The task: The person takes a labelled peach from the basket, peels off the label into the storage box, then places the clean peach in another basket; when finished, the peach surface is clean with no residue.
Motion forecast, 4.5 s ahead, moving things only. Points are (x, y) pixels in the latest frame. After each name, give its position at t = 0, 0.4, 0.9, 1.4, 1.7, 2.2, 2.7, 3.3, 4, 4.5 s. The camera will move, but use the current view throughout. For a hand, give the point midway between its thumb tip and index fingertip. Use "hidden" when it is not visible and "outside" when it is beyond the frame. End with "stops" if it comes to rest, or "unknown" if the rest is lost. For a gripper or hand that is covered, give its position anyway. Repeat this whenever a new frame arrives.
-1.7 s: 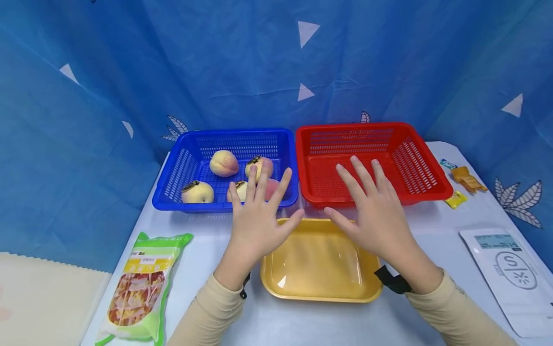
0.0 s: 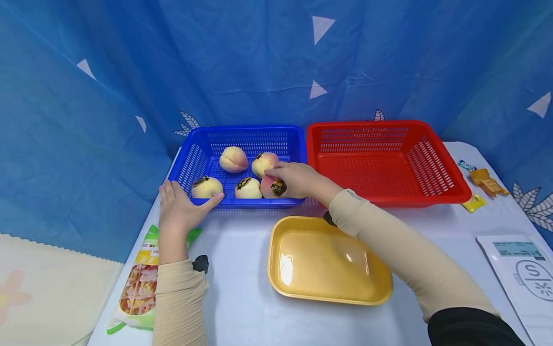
pink and yellow peach: (273, 186) (272, 183) (270, 183) (270, 179) (274, 170) (308, 187) (338, 207) (348, 213) (348, 219) (345, 228)
round black and gold label: (278, 186) (274, 183) (272, 183) (268, 176) (269, 169) (300, 183) (332, 205) (343, 213) (342, 222) (337, 230)
right hand: (269, 185) (267, 183) (265, 183) (266, 177) (268, 170) (298, 187) (329, 207) (341, 214) (340, 222) (334, 229)

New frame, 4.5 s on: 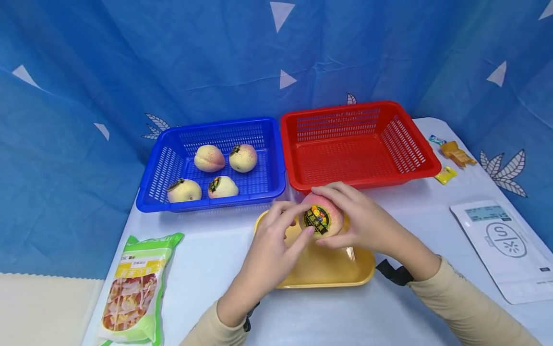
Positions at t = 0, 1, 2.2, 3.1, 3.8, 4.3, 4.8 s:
pink and yellow peach: (321, 216) (324, 228) (349, 214) (357, 212) (363, 209) (377, 192) (383, 155)
round black and gold label: (316, 219) (317, 231) (317, 241) (326, 254) stops
left hand: (313, 218) (312, 230) (314, 244) (323, 258) (316, 242) (285, 190) (296, 179)
right hand: (314, 218) (314, 230) (343, 217) (351, 214) (356, 211) (373, 193) (381, 154)

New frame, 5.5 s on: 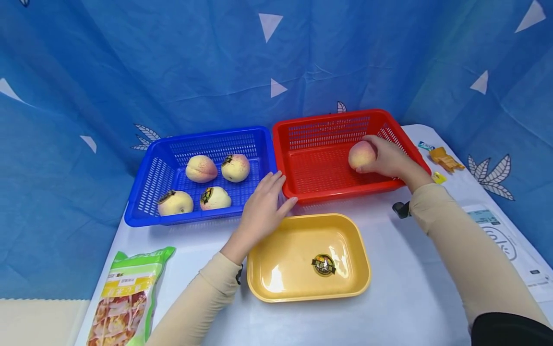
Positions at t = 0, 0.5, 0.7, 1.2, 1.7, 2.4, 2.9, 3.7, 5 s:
pink and yellow peach: (362, 157) (359, 157) (362, 156) (366, 160) (361, 170) stops
pale yellow peach: (215, 200) (215, 200) (215, 200) (215, 200) (215, 200) (215, 200) (215, 200) (210, 198) (236, 173)
round black and gold label: (206, 195) (206, 195) (206, 195) (206, 195) (206, 195) (206, 195) (206, 195) (203, 195) (227, 167)
right hand: (361, 153) (359, 154) (362, 153) (368, 152) (344, 143) (259, 163) (222, 182) (209, 193) (231, 173)

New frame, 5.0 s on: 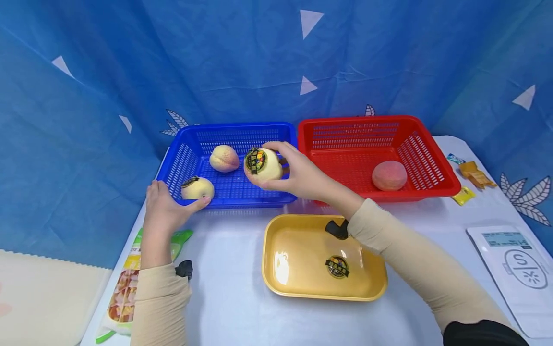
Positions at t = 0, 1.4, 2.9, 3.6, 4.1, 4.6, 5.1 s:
pale yellow peach: (263, 167) (309, 185) (313, 189) (320, 186) (340, 181) (353, 180) (358, 179)
round black and gold label: (255, 161) (301, 182) (302, 192) (301, 198) (311, 240) (328, 270) (329, 268)
left hand: (179, 188) (294, 180) (298, 189) (298, 198) (309, 241) (325, 274) (326, 263)
right hand: (258, 166) (303, 187) (307, 193) (317, 192) (338, 187) (351, 184) (357, 182)

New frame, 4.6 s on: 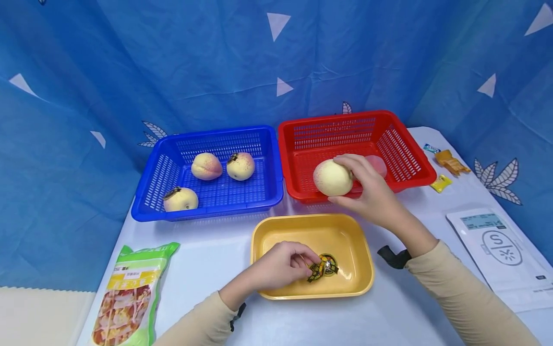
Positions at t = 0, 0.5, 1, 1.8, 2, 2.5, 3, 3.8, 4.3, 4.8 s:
pale yellow peach: (333, 178) (338, 176) (365, 160) (371, 140) (367, 141) (363, 146) (367, 150) (372, 150) stops
left hand: (314, 273) (314, 262) (294, 203) (295, 186) (295, 186) (296, 187) (295, 187) (201, 190) (160, 200) (159, 201)
right hand: (333, 182) (338, 180) (366, 160) (372, 135) (367, 137) (362, 142) (364, 139) (304, 152) (236, 170) (199, 180)

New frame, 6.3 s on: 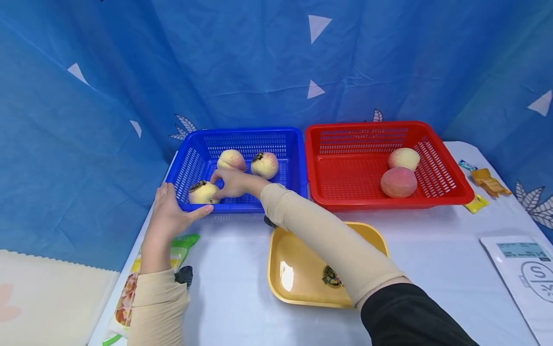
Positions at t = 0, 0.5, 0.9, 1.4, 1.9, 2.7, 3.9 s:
yellow peach with label: (204, 194) (205, 193) (205, 193) (204, 193) (203, 192) (217, 190) (259, 174)
right hand: (209, 190) (207, 191) (207, 191) (204, 190) (202, 192) (215, 193) (256, 173)

